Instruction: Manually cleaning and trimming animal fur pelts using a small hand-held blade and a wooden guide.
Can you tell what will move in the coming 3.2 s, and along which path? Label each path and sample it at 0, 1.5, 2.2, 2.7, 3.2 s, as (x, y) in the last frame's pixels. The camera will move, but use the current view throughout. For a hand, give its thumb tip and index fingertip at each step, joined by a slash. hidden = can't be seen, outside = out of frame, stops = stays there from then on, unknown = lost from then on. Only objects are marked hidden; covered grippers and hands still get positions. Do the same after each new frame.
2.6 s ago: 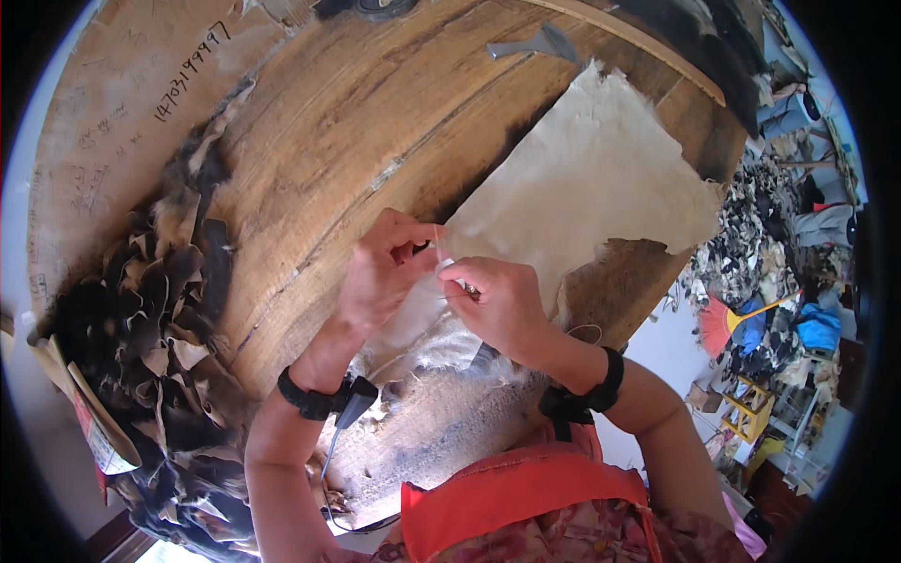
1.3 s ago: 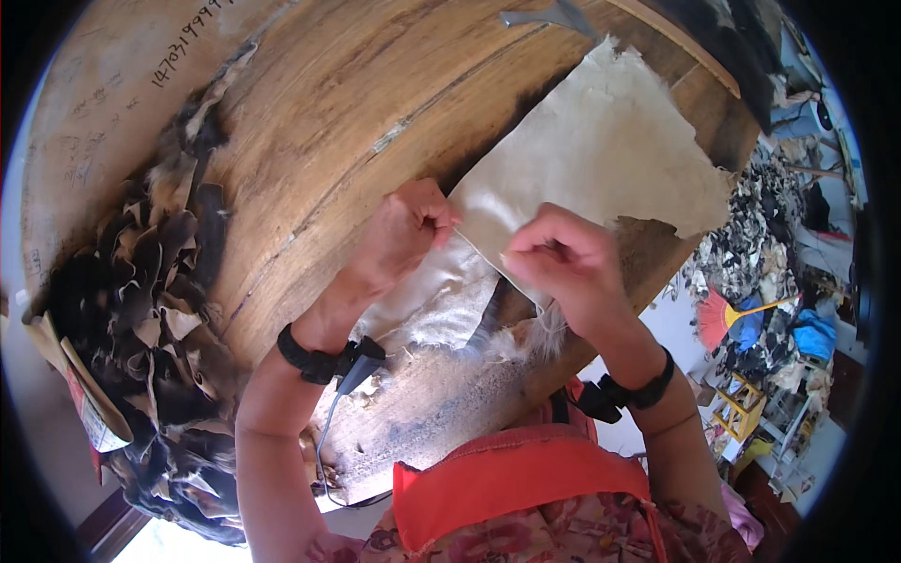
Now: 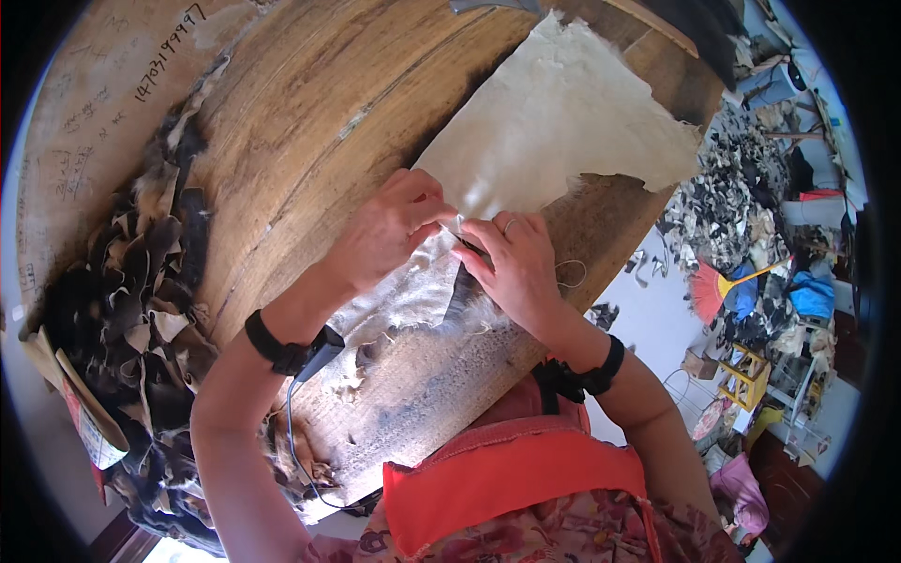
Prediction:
cream fur pelt, skin side up: (528, 155) (527, 155) (522, 153) (515, 154) (503, 161)
needle with white thread: (462, 236) (456, 229) (444, 214) (592, 252) (578, 266)
left hand: (434, 232)/(451, 216) (436, 219)/(442, 215) (430, 218)/(435, 209) (428, 232)/(430, 163) (495, 296)/(499, 290)
right hand: (460, 253)/(470, 229) (466, 213)/(470, 203) (449, 235)/(442, 218) (797, 299)/(788, 276) (701, 246)/(701, 220)

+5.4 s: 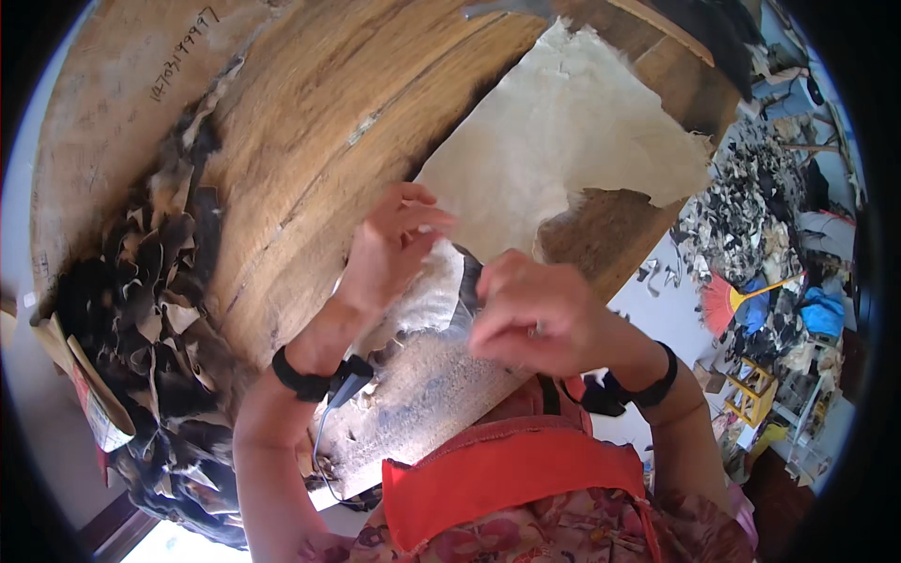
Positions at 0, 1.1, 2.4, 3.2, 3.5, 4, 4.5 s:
cream fur pelt, skin side up: (524, 169) (532, 167) (484, 145) (574, 59) stops
printed brown paper template: (103, 462) (103, 462) (103, 462) (100, 441) (104, 426) hidden hidden
left hand: (434, 232)/(439, 227) (376, 277)/(366, 251) (376, 255)/(311, 246) (112, 446)/(108, 441) (119, 436)/(118, 434) unknown
right hand: (492, 368)/(499, 366) (754, 117)/(756, 118) (394, 232)/(350, 197) (398, 235)/(364, 187) (396, 239)/(373, 187) (393, 231)/(359, 181) (319, 251)/(283, 205)

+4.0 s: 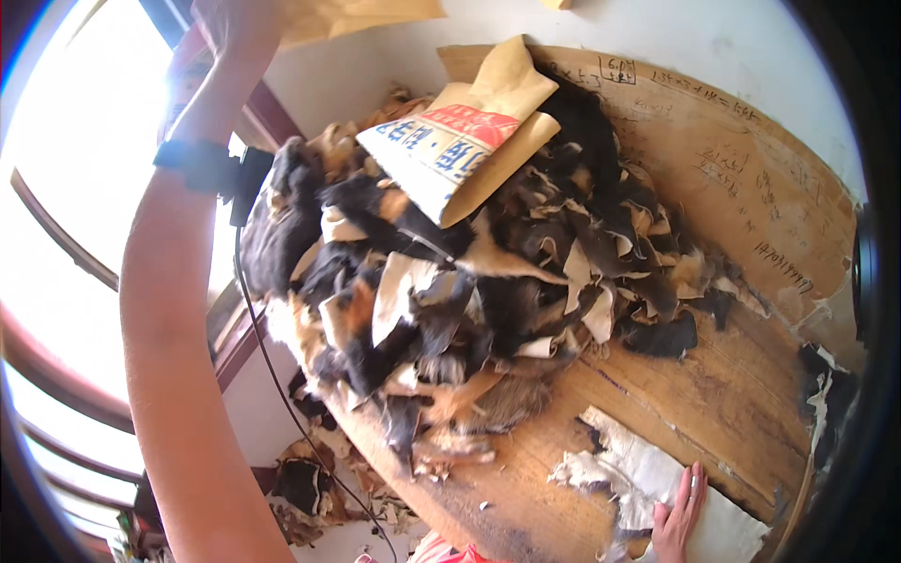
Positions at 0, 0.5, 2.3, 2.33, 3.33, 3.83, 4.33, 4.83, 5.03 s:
printed brown paper template: (338, 17) hidden (681, 548) (682, 548) (671, 532) (667, 529) (679, 531) (667, 524) (664, 525)
right hand: (660, 505)/(692, 470) (701, 527)/(707, 460) (712, 550)/(710, 561) (711, 549)/(709, 561) (676, 550)/(702, 524) (683, 548)/(706, 522) (652, 524)/(660, 502) (671, 450)/(682, 443) (671, 434)/(680, 434)

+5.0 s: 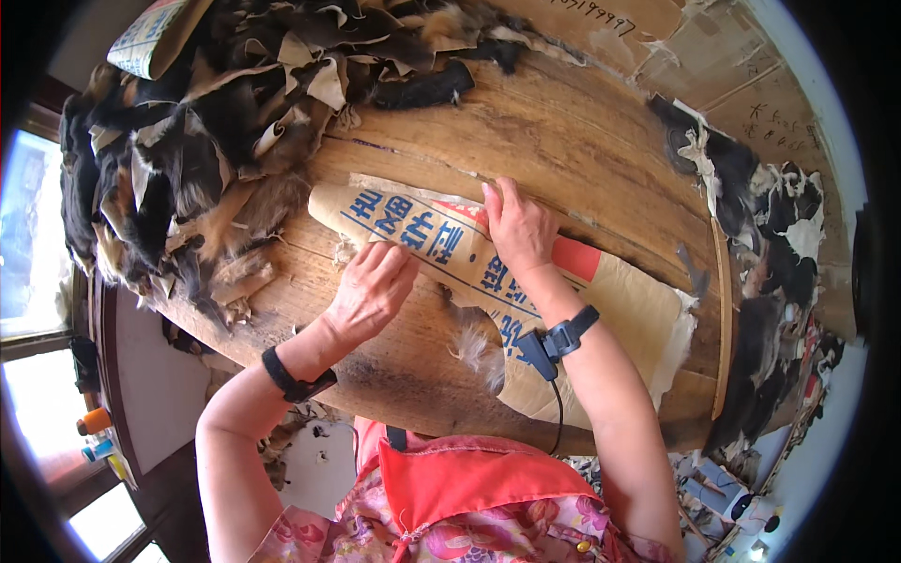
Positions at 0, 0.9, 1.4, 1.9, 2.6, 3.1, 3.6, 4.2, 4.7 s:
cream fur pelt, skin side up: (673, 349) (416, 233) (408, 255) (377, 234) (379, 206) (376, 209) (386, 217) (394, 256) (407, 231)
printed brown paper template: (528, 296) (555, 296) (550, 290) (545, 298) (546, 294) (550, 300) (546, 303) stops
left hand: (402, 278)/(416, 258) (455, 269)/(466, 258) (445, 292)/(451, 286) (412, 280)/(429, 255) (404, 254)/(421, 252) (411, 258)/(422, 257) (420, 277)/(432, 268) (411, 311)/(416, 299) (445, 281)/(455, 267)
right hand: (487, 188)/(500, 186) (490, 187)/(509, 152) (491, 179)/(511, 142) (440, 195)/(461, 154) (440, 190)/(452, 147) (441, 181)/(464, 146) (518, 171)/(542, 148) (514, 165)/(541, 143) (512, 160)/(537, 143)

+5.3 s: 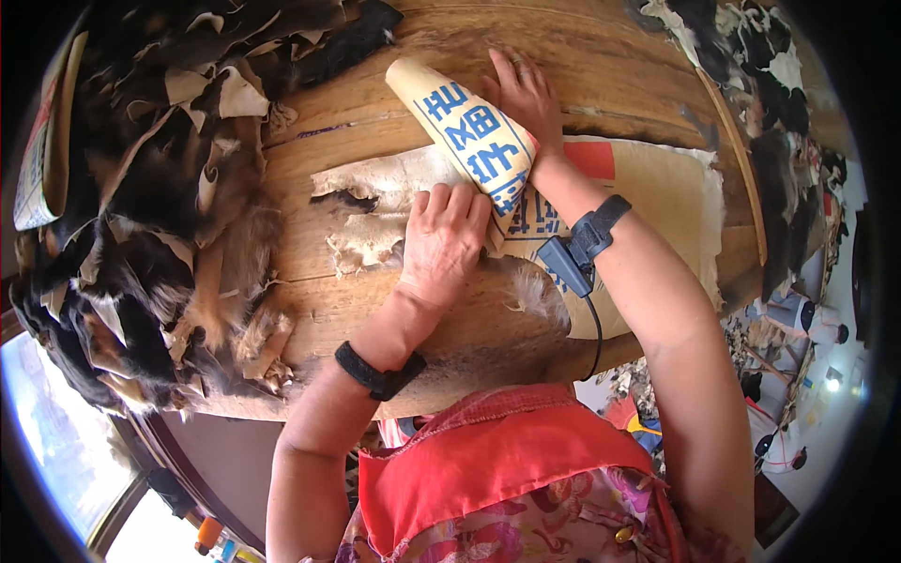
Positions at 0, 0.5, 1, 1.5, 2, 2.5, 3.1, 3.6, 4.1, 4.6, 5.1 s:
cream fur pelt, skin side up: (394, 190) (394, 220) (718, 204) stops
left hand: (471, 221)/(477, 208) (460, 258)/(474, 244) (421, 255)/(416, 217) (413, 165)/(391, 159) (402, 174)/(382, 173) (395, 179)/(383, 175) (425, 170)/(405, 170) (418, 169)/(386, 154) (348, 206)/(332, 192) (337, 188)/(326, 179) (432, 220)/(430, 190)
right hand: (483, 79)/(496, 50) (488, 81)/(504, 44) (482, 75)/(504, 47) (530, 65)/(537, 52) (670, 235)/(676, 229) (673, 220)/(671, 222) (688, 222)/(695, 205) (532, 200)/(512, 159) (537, 210)/(510, 177) (547, 196)/(516, 180) (548, 188)/(534, 147)

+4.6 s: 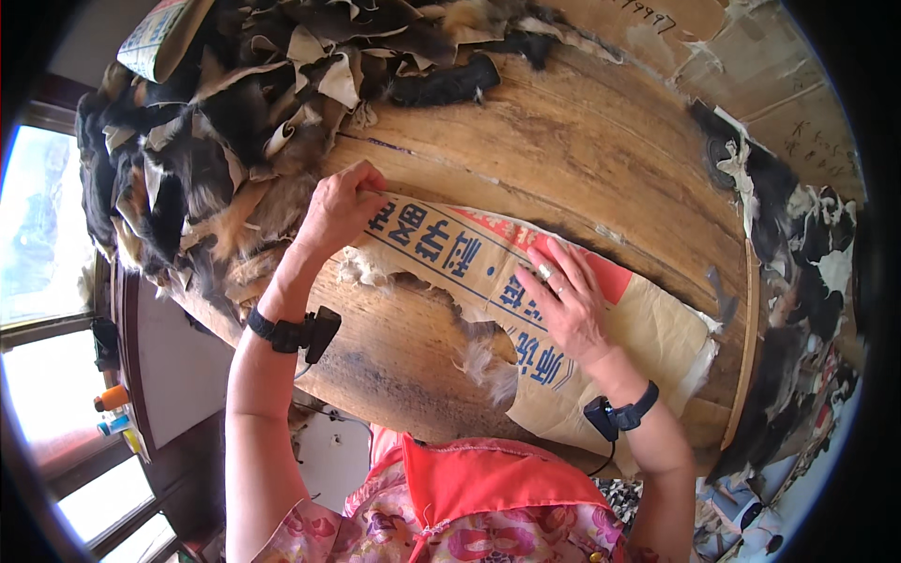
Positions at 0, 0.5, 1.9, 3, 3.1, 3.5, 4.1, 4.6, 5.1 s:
cream fur pelt, skin side up: (700, 366) (700, 366) (700, 366) (700, 366) (700, 366) (700, 366) (683, 404) (687, 392) (687, 392)
printed brown paper template: (556, 317) (560, 316) (560, 319) (566, 311) (569, 314) (580, 319) (583, 322) (577, 318) (577, 314)
left hand: (379, 198)/(375, 187) (436, 264)/(446, 239) (377, 217)/(335, 178) (342, 221)/(335, 204) (358, 235)/(354, 221) (389, 284)/(402, 264) (410, 266)/(428, 256) (408, 299)/(413, 293) (394, 218)/(386, 195)
right hand: (542, 293)/(522, 267) (548, 288)/(551, 247) (534, 295)/(539, 252) (458, 269)/(445, 240) (459, 267)/(446, 238) (455, 244)/(439, 228) (437, 255)/(434, 222) (445, 256)/(439, 224) (449, 252)/(442, 220)

